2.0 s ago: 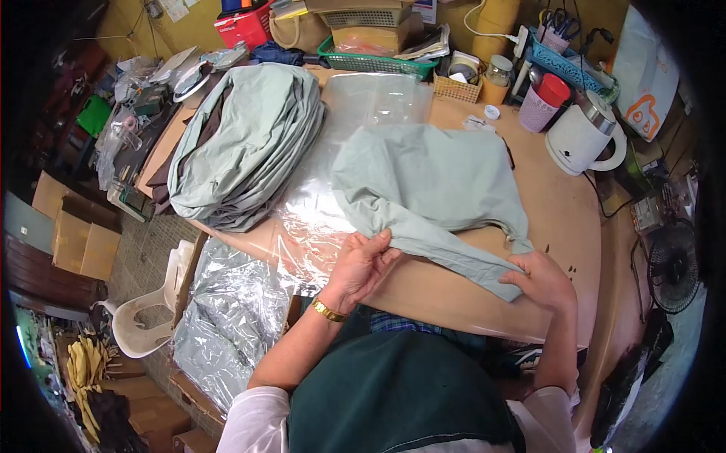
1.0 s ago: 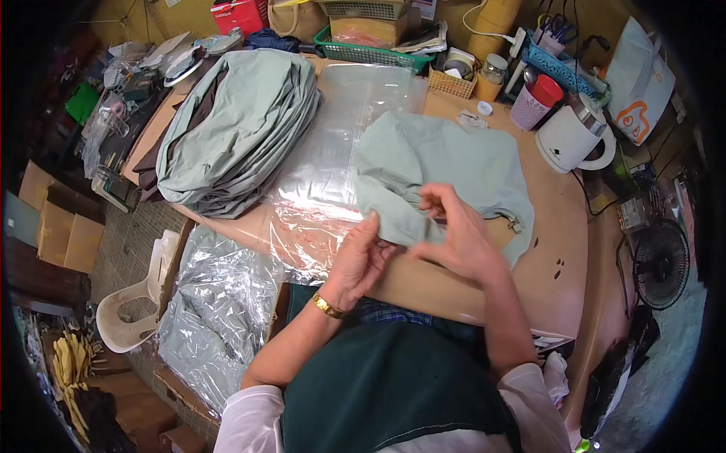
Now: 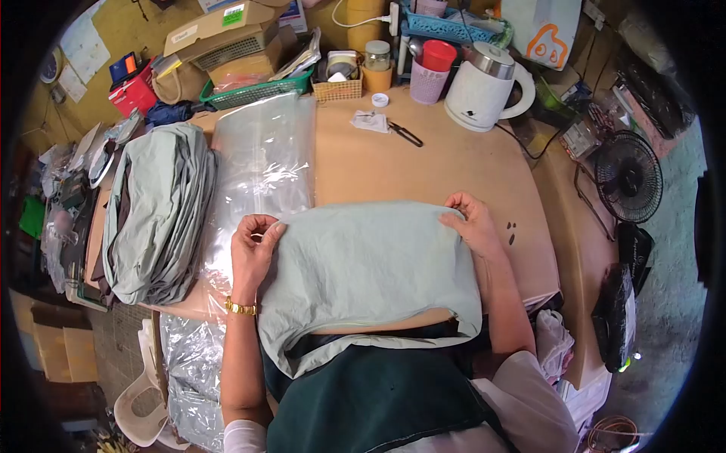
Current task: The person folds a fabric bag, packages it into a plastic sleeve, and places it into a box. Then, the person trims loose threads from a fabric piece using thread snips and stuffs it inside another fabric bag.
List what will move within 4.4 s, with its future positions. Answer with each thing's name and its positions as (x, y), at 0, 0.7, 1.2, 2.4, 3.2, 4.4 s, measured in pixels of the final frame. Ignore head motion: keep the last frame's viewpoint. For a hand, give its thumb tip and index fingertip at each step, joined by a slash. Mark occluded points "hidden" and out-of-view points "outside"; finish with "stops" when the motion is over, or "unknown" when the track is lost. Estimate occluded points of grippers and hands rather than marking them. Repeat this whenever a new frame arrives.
light green fabric shoulder bag: (370, 267) (349, 283) (346, 289) (334, 214) (321, 214) (343, 250)
left hand: (283, 225)/(279, 229) (272, 258)/(268, 248) (265, 259)/(262, 251) (261, 295)/(245, 274) (255, 267)/(251, 260) (270, 265)/(264, 253)
right hand: (442, 215)/(445, 209) (435, 232)/(442, 224) (443, 225)/(447, 222) (458, 238)/(458, 235) (420, 230)/(422, 228) (429, 207)/(439, 190)

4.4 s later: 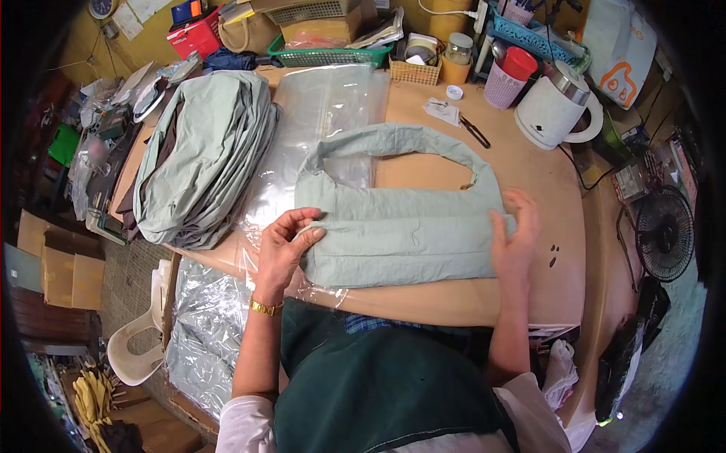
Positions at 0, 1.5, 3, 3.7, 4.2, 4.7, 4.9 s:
light green fabric shoulder bag: (403, 232) (416, 221) (394, 216) (392, 233) (409, 227) (395, 232) (397, 232)
left hand: (322, 231)/(317, 217) (325, 195)/(320, 222) (336, 248)/(325, 240) (322, 227)/(315, 219) (289, 210)/(294, 217) (297, 218)/(295, 224) (301, 220)/(295, 222)
right hand: (495, 210)/(509, 196) (350, 221)/(359, 218) (352, 183)/(366, 183) (394, 206)/(392, 194) (508, 214)/(505, 216) (487, 217)/(486, 220) (485, 218)/(486, 219)

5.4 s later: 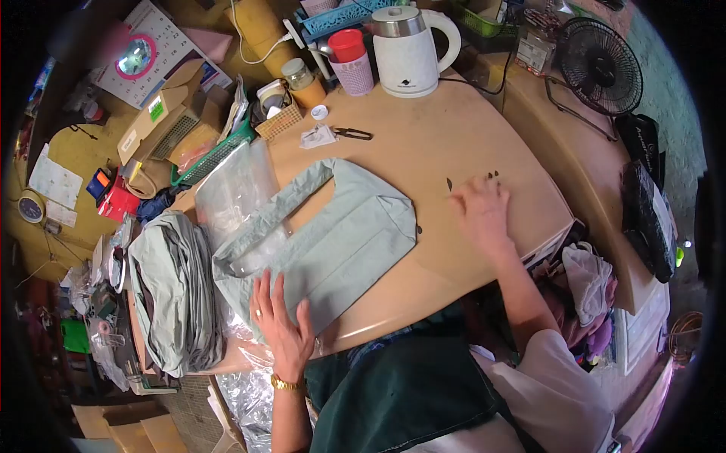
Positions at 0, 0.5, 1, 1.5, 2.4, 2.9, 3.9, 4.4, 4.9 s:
light green fabric shoulder bag: (327, 255) (313, 247) (321, 249) (338, 274) (334, 267) (304, 295) (325, 263) (316, 263) (342, 272)
left hand: (304, 301)/(278, 275) (376, 191)/(362, 195) (394, 210)/(379, 218) (282, 309)/(272, 313) (295, 331)/(299, 343) (295, 344)/(300, 356) (280, 317)/(277, 314) (307, 318)/(269, 276) (324, 303)/(289, 278)
right hand: (450, 198)/(460, 185) (396, 241)/(411, 226) (416, 240)/(427, 223) (403, 213)/(415, 205) (433, 218)/(444, 210) (255, 266)/(260, 259) (440, 233)/(438, 227) (393, 258)/(389, 234) (387, 269)/(385, 221)

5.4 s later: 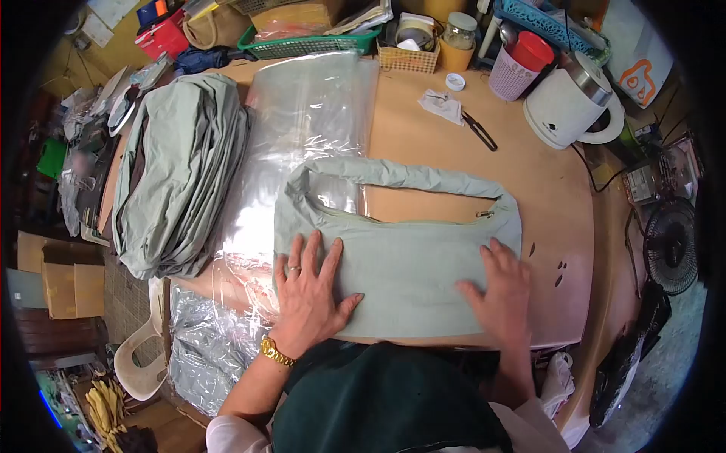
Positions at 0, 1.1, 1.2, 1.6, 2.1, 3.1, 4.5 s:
light green fabric shoulder bag: (399, 272) (396, 280) (393, 284) (405, 283) (403, 283) (417, 287) (413, 279)
left hand: (357, 295)/(337, 242) (377, 295)/(364, 250) (383, 290)/(377, 250) (381, 290)/(376, 247) (502, 228)/(492, 211) (387, 305)/(389, 263) (337, 348)/(351, 325)
right hand: (463, 282)/(493, 239) (443, 239)/(454, 202) (415, 278)/(422, 236) (464, 265)/(492, 225) (438, 302)/(473, 254) (470, 311)/(492, 261) (481, 289)/(484, 256)

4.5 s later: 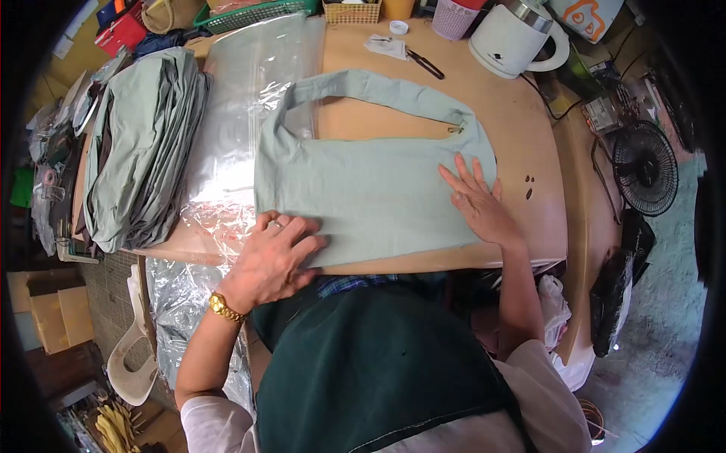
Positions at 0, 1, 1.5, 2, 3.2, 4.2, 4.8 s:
light green fabric shoulder bag: (377, 195) (423, 150) stops
clear plastic sleeve: (244, 130) (259, 136) (255, 123) (264, 128) (255, 125) (260, 132) (175, 402)
left hand: (310, 274)/(319, 243) (188, 266)/(183, 256) (223, 184)/(207, 153) (222, 163)/(215, 163) (176, 176)/(182, 179) (217, 228)/(226, 238) outside
right hand: (448, 197)/(445, 168) (238, 241)/(229, 222) (175, 254)/(168, 247) (259, 290)/(258, 284) (218, 198)/(209, 143) (209, 200)/(206, 136) (201, 214)/(197, 155)

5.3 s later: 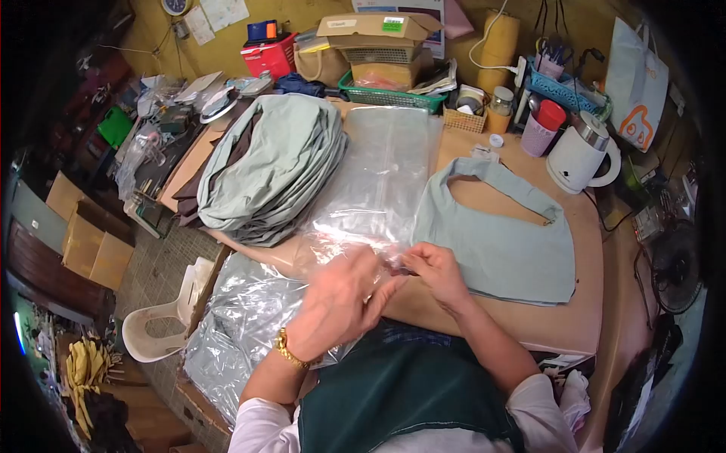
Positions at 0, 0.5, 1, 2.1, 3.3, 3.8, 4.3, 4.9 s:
clear plastic sleeve: (301, 306) (403, 288) (382, 294) (341, 302) (376, 295) (371, 292) (390, 306) (356, 294)
left hand: (390, 304)/(388, 271) (383, 250)/(370, 253) (346, 230)/(339, 235) (368, 234)/(371, 264) (352, 225)/(367, 243) (368, 262)/(363, 271) (363, 303)/(364, 295) (283, 197)/(297, 198)
right hand: (403, 256)/(398, 260) (527, 221)/(517, 232) (489, 241)/(486, 264) (363, 280)/(372, 282) (414, 263)/(422, 267) (504, 270)/(491, 267) (532, 253)/(522, 248) (475, 324)/(480, 318)

